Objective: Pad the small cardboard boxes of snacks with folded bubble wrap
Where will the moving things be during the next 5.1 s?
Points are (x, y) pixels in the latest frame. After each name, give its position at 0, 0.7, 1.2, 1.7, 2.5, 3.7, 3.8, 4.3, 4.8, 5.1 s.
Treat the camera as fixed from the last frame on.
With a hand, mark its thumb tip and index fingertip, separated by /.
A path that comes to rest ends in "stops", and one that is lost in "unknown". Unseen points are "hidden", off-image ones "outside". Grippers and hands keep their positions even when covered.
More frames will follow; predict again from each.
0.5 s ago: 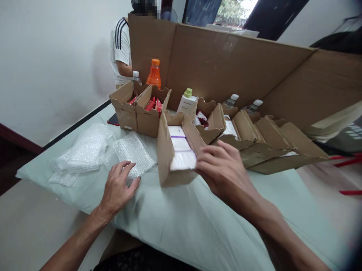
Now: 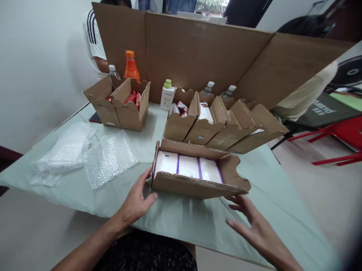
cardboard box of white and purple cartons: (195, 173) (192, 143) stops
small bubble wrap sheet: (67, 149) (67, 149) (67, 149) (70, 143) (82, 147) (180, 192) (180, 194) (175, 192) stops
large bubble wrap sheet: (110, 158) (107, 156) (110, 153) (110, 153) hidden (101, 157) stops
left hand: (154, 190)/(153, 170) (136, 172)/(139, 161) (94, 177)/(94, 167) (57, 152)/(60, 151) (89, 155)/(86, 155) (169, 208)/(168, 206) (166, 204)/(166, 200) (163, 202)/(167, 182) (169, 200)/(173, 181) (162, 205)/(167, 184)
right hand: (225, 210)/(226, 190) (198, 182)/(197, 179) (130, 155)/(133, 146) (131, 149)/(134, 144) (121, 152)/(123, 148) (197, 179)/(191, 171) (203, 176)/(200, 169) (187, 194)/(189, 181) (186, 191)/(187, 177) (189, 200)/(190, 185)

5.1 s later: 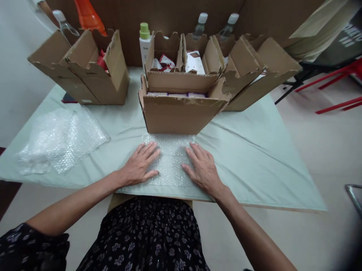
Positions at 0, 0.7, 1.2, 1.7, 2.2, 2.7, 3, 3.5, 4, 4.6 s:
small bubble wrap sheet: (169, 160) (167, 171) (168, 176) (166, 175) (169, 164) (168, 166) (173, 173) (166, 169) (184, 127) (179, 96)
left hand: (156, 173)/(159, 153) (142, 193)/(155, 183) (142, 168)/(141, 172) (139, 168)/(144, 155) (157, 174)/(160, 157) (146, 178)/(154, 172) (143, 166)/(148, 167) (143, 165)/(141, 147) (137, 119)/(143, 118) (150, 91)/(154, 94)
right hand: (182, 165)/(184, 150) (189, 198)/(177, 185) (192, 173)/(192, 176) (189, 172)/(192, 173) (178, 166)/(177, 154) (194, 181)/(185, 175) (203, 170)/(198, 169) (189, 166)/(191, 150) (227, 131)/(221, 124) (209, 99)/(205, 101)

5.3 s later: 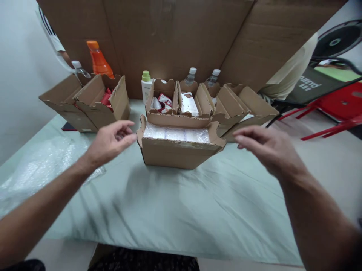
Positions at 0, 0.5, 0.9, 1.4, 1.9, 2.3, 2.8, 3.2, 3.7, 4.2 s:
cardboard box of white and purple cartons: (178, 142) (180, 148) (206, 133) (124, 158) (113, 147) (118, 140) (124, 138) (129, 138) (132, 128) (139, 109)
small bubble wrap sheet: (176, 134) (177, 141) (197, 126) (119, 152) (109, 143) (117, 135) (124, 133) (128, 135) (130, 123) (138, 100)
left hand: (139, 135)/(136, 125) (160, 165)/(150, 150) (168, 164)/(152, 130) (122, 188)/(106, 172) (130, 190)/(95, 174) (126, 182)/(96, 167) (137, 174)/(108, 159) (135, 175)/(109, 159) (133, 160)/(112, 144) (134, 132)/(126, 116)
right hand: (232, 135)/(230, 137) (191, 164)/(193, 155) (213, 167)/(214, 157) (147, 157)/(149, 136) (131, 136)/(144, 116) (143, 141)/(147, 133) (145, 156)/(142, 142) (148, 159)/(145, 145) (147, 155)/(146, 141) (142, 156)/(145, 144)

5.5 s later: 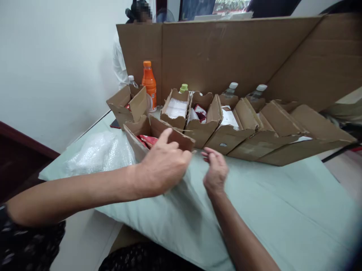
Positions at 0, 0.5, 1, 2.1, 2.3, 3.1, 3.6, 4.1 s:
cardboard box of red snack bags: (153, 143) (166, 164) (168, 166) (204, 152) (198, 152) stops
large bubble wrap sheet: (116, 151) (116, 151) (116, 151) (114, 153) (121, 158) (153, 195) (147, 216) (180, 213)
left hand: (188, 161)/(186, 171) (127, 135)/(128, 126) unknown

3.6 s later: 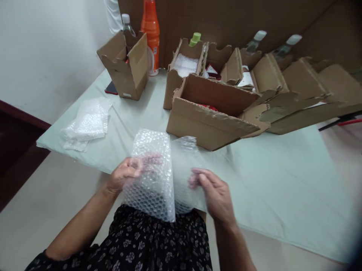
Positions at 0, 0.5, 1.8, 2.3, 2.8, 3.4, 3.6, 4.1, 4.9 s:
large bubble wrap sheet: (161, 175) (191, 173) (189, 174) (191, 173) (189, 177) (194, 173) (193, 173) (193, 178) (166, 163)
left hand: (146, 172)/(149, 176) (149, 160)/(142, 165) (157, 189)/(169, 182) (160, 180)/(163, 184) unknown
right hand: (200, 174)/(191, 171) (233, 185)/(233, 182) (233, 207)/(226, 204) (213, 212)/(215, 191) (229, 206)/(228, 210) (227, 186)/(230, 193) (228, 181)/(231, 181) (225, 187)/(229, 189) (188, 196)/(185, 182)

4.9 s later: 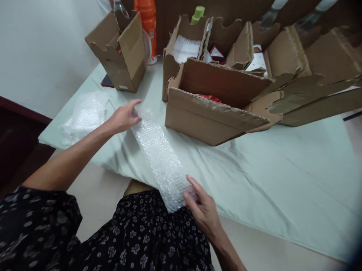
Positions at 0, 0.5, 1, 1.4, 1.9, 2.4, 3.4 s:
large bubble wrap sheet: (161, 160) (155, 159) (149, 138) (152, 139) (152, 139) (150, 146) (151, 147)
left hand: (141, 120)/(141, 103) (148, 172)/(157, 166) (145, 161)/(143, 144) (145, 161)/(149, 153) (146, 166)/(148, 156) (145, 166)/(146, 167) (143, 160)/(144, 153)
right hand: (185, 193)/(183, 178) (169, 187)/(163, 184) (154, 149)/(155, 140) (155, 150)/(163, 135) (161, 165)/(153, 160) (157, 173)/(152, 163) (158, 161)/(156, 151)

